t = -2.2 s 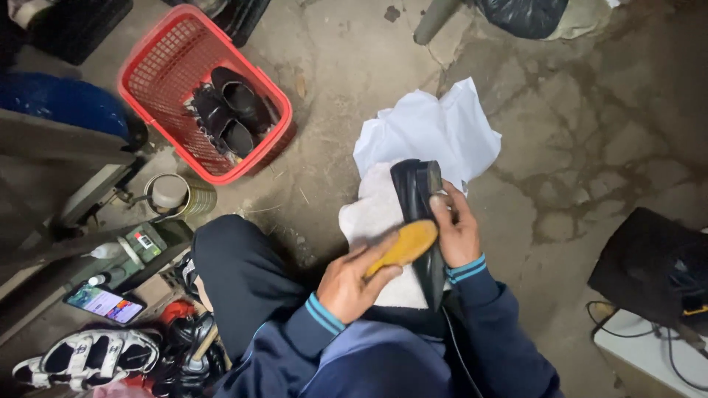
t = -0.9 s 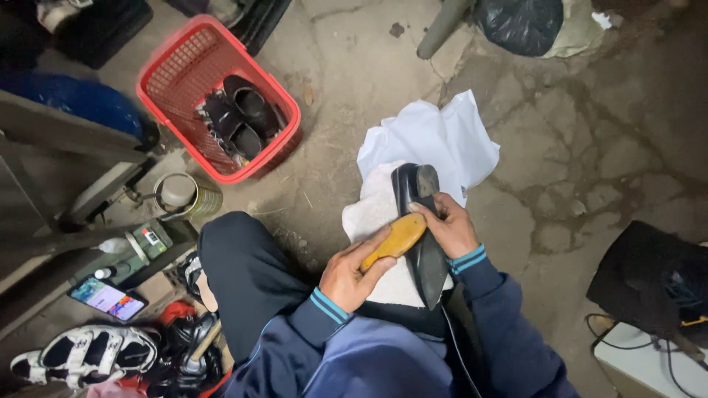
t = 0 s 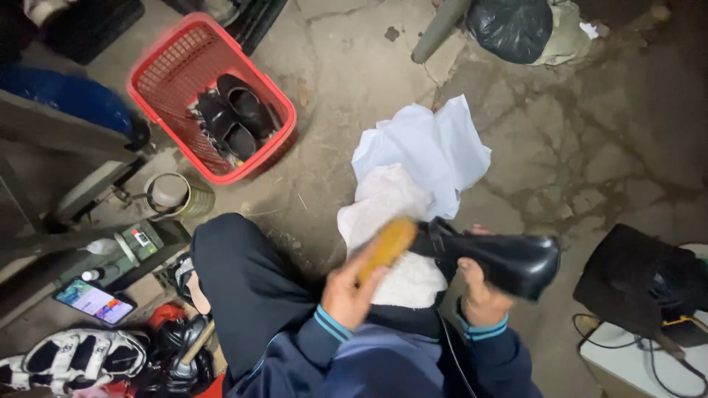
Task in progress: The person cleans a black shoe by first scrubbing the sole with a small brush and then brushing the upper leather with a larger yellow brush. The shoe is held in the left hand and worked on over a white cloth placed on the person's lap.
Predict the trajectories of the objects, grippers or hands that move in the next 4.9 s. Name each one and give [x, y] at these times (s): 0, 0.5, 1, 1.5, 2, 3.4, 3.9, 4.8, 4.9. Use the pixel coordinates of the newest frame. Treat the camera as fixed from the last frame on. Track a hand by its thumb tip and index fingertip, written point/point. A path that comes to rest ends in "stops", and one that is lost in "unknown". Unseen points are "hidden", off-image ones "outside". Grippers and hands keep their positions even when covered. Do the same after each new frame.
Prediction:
black pointed shoe with buckle strap: [481, 254] [492, 257] [493, 258] [481, 259] [479, 253] [462, 302] [452, 331] [439, 214] [434, 211]
yellow wooden shoe brush: [387, 248] [395, 254] [402, 258] [399, 257] [402, 250] [372, 248] [393, 264] [389, 253] [382, 262]
left hand: [385, 272]/[379, 241] [385, 271]/[380, 241] [392, 271]/[387, 244] [393, 267]/[386, 242] [397, 264]/[392, 234] [366, 266]/[368, 237] [385, 287]/[385, 254] [373, 275]/[371, 238] [375, 288]/[376, 252]
right hand: [464, 255]/[495, 236] [489, 266]/[518, 231] [493, 267]/[519, 231] [477, 257]/[498, 229] [466, 252]/[488, 218] [452, 308]/[429, 257] [464, 304]/[437, 278] [470, 220]/[438, 206] [461, 225]/[426, 211]

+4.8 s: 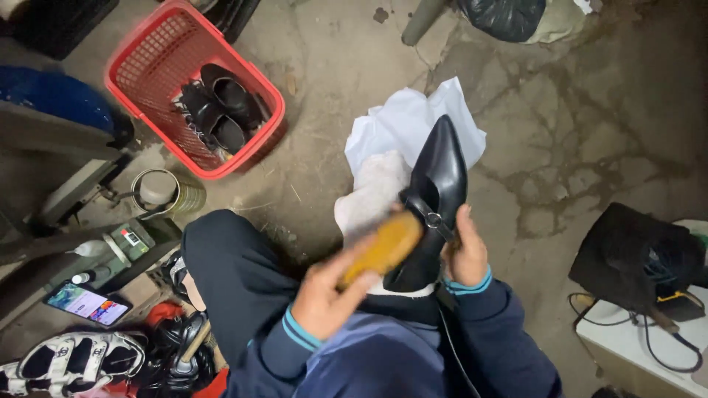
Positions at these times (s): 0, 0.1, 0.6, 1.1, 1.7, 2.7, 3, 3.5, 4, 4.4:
black pointed shoe with buckle strap: [434, 205] [429, 201] [424, 207] [416, 214] [423, 211] [453, 180] [466, 186] [439, 184] [461, 175] [466, 180]
yellow wooden shoe brush: [384, 248] [378, 257] [392, 240] [381, 233] [386, 220] [400, 242] [400, 244] [374, 234] [388, 226] [401, 225]
left hand: [369, 271]/[365, 233] [371, 284]/[371, 247] [368, 270]/[373, 230] [380, 269]/[369, 227] [382, 257]/[378, 219] [378, 271]/[388, 236] [366, 269]/[381, 245] [362, 251]/[364, 239] [378, 254]/[376, 233] [392, 254]/[394, 230]
right hand: [465, 209]/[433, 197] [457, 215]/[420, 202] [451, 231]/[422, 212] [438, 242]/[427, 217] [440, 248]/[452, 231] [476, 208]/[481, 186] [497, 205]/[505, 167] [461, 201]/[471, 161] [481, 176]/[501, 157] [490, 179]/[504, 167]

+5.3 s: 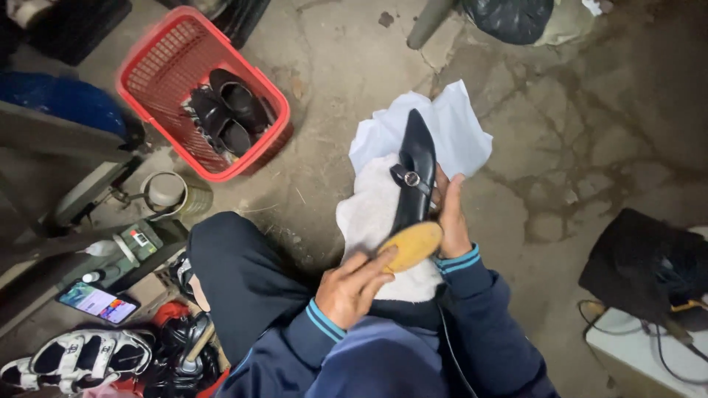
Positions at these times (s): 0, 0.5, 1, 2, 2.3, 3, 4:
black pointed shoe with buckle strap: [415, 186] [408, 227] [421, 248] [425, 251] [422, 263] [419, 248] [522, 259]
yellow wooden shoe brush: [409, 248] [402, 196] [407, 213] [380, 192] [377, 189] [372, 186] hidden
left hand: [385, 272]/[390, 246] [383, 231]/[388, 206] [383, 232]/[383, 217] [364, 222]/[366, 196] [368, 223]/[373, 199] [367, 221]/[365, 197] unknown
right hand: [462, 179]/[431, 160] [437, 198]/[414, 204] [425, 231]/[424, 211] [433, 232]/[431, 217] [444, 230]/[404, 261] [439, 235]/[397, 237] [530, 266]/[531, 258]

